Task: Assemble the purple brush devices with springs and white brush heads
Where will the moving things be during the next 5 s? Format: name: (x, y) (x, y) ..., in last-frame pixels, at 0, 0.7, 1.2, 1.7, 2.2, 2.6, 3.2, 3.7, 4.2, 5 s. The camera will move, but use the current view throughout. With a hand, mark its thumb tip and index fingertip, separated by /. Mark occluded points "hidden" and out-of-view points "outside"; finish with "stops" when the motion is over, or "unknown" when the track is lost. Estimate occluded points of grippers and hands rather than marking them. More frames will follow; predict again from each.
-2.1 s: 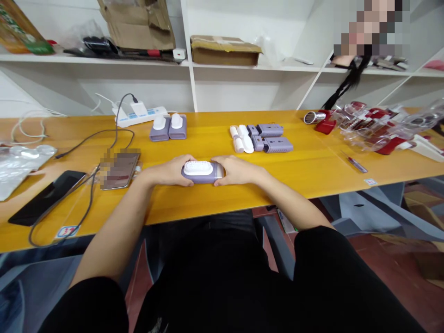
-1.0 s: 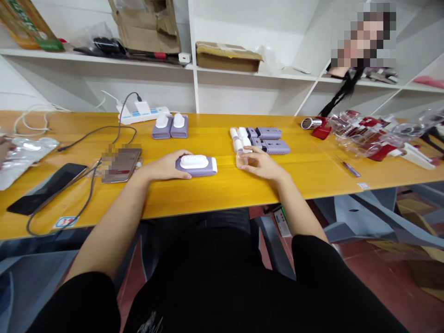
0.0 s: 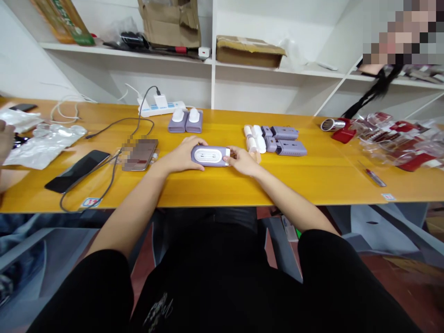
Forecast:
purple brush body: (211, 158) (206, 163) (206, 167) (206, 165) (198, 171) (198, 171) (201, 173) (206, 174) stops
small white plastic insert: (228, 154) (225, 162) (224, 162) (225, 161) (257, 151) (254, 156) hidden hidden hidden hidden
white oval brush head: (208, 155) (206, 168) (205, 173) (204, 173) (198, 164) (198, 164) (203, 164) stops
purple end cap: (194, 154) (187, 167) (187, 171) (187, 170) (179, 173) (179, 173) (185, 176) (185, 170) stops
left hand: (207, 170)/(206, 148) (221, 161)/(225, 154) (221, 166)/(224, 158) (220, 165)/(222, 154) (213, 156)/(214, 152) (217, 155)/(218, 156) (210, 144)/(212, 145) (200, 185)/(202, 160) (203, 183)/(204, 160) (203, 186)/(206, 162)
right hand: (218, 159)/(221, 152) (219, 169)/(226, 157) (217, 172)/(222, 158) (219, 171)/(223, 160) (253, 150)/(258, 148) (248, 153)/(254, 149) (211, 173)/(205, 158) (214, 174)/(211, 160) (213, 173)/(214, 163) (212, 170)/(212, 164)

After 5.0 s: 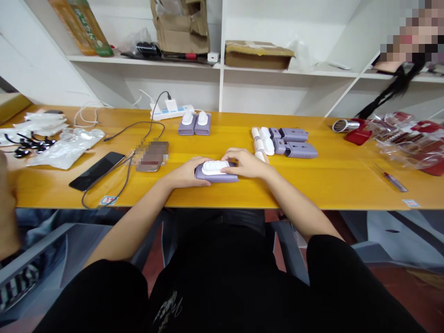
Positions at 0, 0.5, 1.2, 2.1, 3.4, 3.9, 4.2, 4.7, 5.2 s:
purple brush body: (219, 177) (220, 176) (222, 180) (220, 171) (219, 168) (220, 168) (219, 168) (223, 165) (224, 167)
white oval brush head: (215, 167) (217, 167) (214, 169) (261, 146) (273, 163) (267, 156) stops
left hand: (212, 187)/(214, 163) (213, 185)/(214, 162) (213, 189)/(215, 154) (212, 185)/(212, 154) (211, 184)/(211, 153) (212, 176)/(206, 158) (207, 173)/(206, 158) (205, 170)/(208, 157) (207, 173)/(210, 160)
right hand: (221, 171)/(221, 166) (221, 170)/(222, 166) (208, 175)/(205, 163) (260, 143)/(263, 147) (274, 173)/(275, 157) (258, 150)/(259, 138) (225, 172)/(220, 156) (228, 171)/(225, 160) (230, 174)/(227, 163)

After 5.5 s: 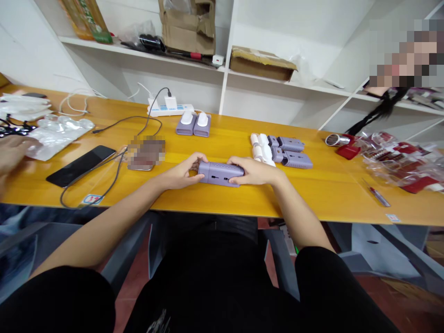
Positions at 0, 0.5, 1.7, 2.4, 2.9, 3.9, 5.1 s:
purple brush body: (224, 175) (227, 178) (222, 180) (223, 184) (223, 184) (223, 184) (218, 181)
purple end cap: (203, 171) (202, 173) (181, 146) (210, 165) (205, 171) (201, 159) (190, 159)
metal coil spring: hidden hidden hidden (237, 160) (239, 173) (300, 144) hidden
left hand: (205, 178)/(207, 163) (204, 180)/(208, 167) (181, 144)/(182, 134) (211, 161)/(216, 153) (207, 159)/(215, 163) (200, 148)/(203, 151) (191, 154)/(192, 150)
right hand: (230, 182)/(229, 171) (232, 185)/(231, 174) (226, 182)/(234, 183) (213, 165)/(215, 161) (218, 173)/(214, 174) (273, 153)/(275, 127) (226, 191)/(226, 169)

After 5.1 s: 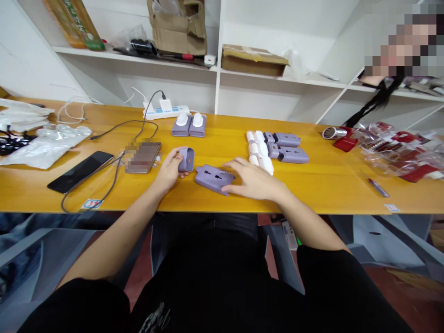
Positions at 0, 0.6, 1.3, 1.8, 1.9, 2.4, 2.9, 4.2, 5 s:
purple brush body: (214, 179) (225, 182) (289, 193) (303, 176) (305, 173) (308, 170) (305, 169) (314, 174) (314, 174)
purple end cap: (185, 159) (190, 164) (202, 166) (244, 165) (259, 163) (283, 166) (281, 169) stops
metal coil spring: hidden (236, 180) (317, 195) (323, 179) (324, 176) (320, 169) (315, 169) (300, 154) (287, 156)
left hand: (186, 154)/(187, 150) (194, 160)/(192, 156) (206, 167)/(202, 154) (247, 167)/(242, 156) (261, 164)/(256, 154) (285, 164)/(283, 158) (282, 161)/(274, 163) (273, 166)/(270, 153) (264, 177)/(265, 168)
right hand: (221, 189)/(221, 167) (234, 196)/(227, 172) (297, 203)/(291, 185) unknown

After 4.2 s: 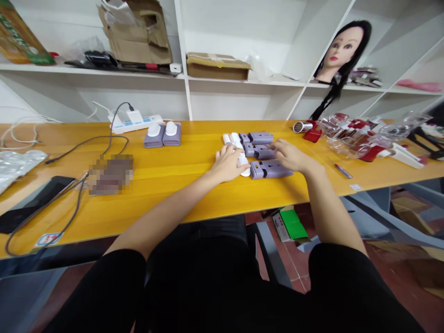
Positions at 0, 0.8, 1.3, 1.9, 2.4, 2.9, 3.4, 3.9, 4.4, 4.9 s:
purple brush body: (277, 170) (277, 170) (277, 170) (269, 170) (268, 169) (274, 169) stops
white oval brush head: (245, 168) (244, 170) (244, 171) (242, 171) (241, 171) (232, 170) stops
metal coil spring: (273, 151) (262, 154) hidden hidden hidden hidden hidden hidden hidden hidden
purple brush body: (172, 138) (172, 138) (172, 138) (172, 138) (172, 138) (172, 138) (172, 135) (182, 147) (188, 169) (191, 170)
white oval brush head: (171, 129) (171, 129) (171, 129) (171, 129) (171, 129) (171, 129) (171, 129) (179, 139) (184, 162) (186, 162)
left hand: (249, 165)/(245, 153) (242, 177)/(243, 168) (240, 176)/(242, 165) (245, 180)/(244, 162) (246, 179)/(245, 163) (198, 158)/(199, 153) (155, 149)/(157, 149) (161, 148)/(161, 146) (184, 176)/(185, 157) (189, 177)/(187, 159)
right hand: (273, 154)/(264, 151) (266, 159)/(256, 157) (248, 175)/(237, 164) (260, 177)/(257, 159) (261, 175)/(258, 162) (220, 160)/(213, 148) (163, 141)/(177, 127) (191, 156)/(187, 147) (194, 164)/(190, 158) (191, 168)/(190, 162)

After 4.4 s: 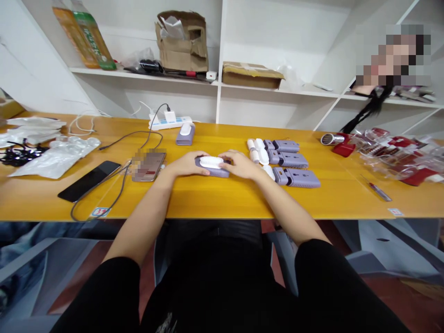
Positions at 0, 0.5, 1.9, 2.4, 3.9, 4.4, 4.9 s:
white oval brush head: (211, 162) (213, 162) (215, 163) (213, 163) (274, 197) (272, 196) hidden
right hand: (220, 165)/(216, 159) (216, 169)/(216, 162) (220, 169)/(220, 161) (210, 171)/(209, 161) (268, 187)/(278, 195) (266, 188)/(274, 187) (223, 183)/(222, 161)

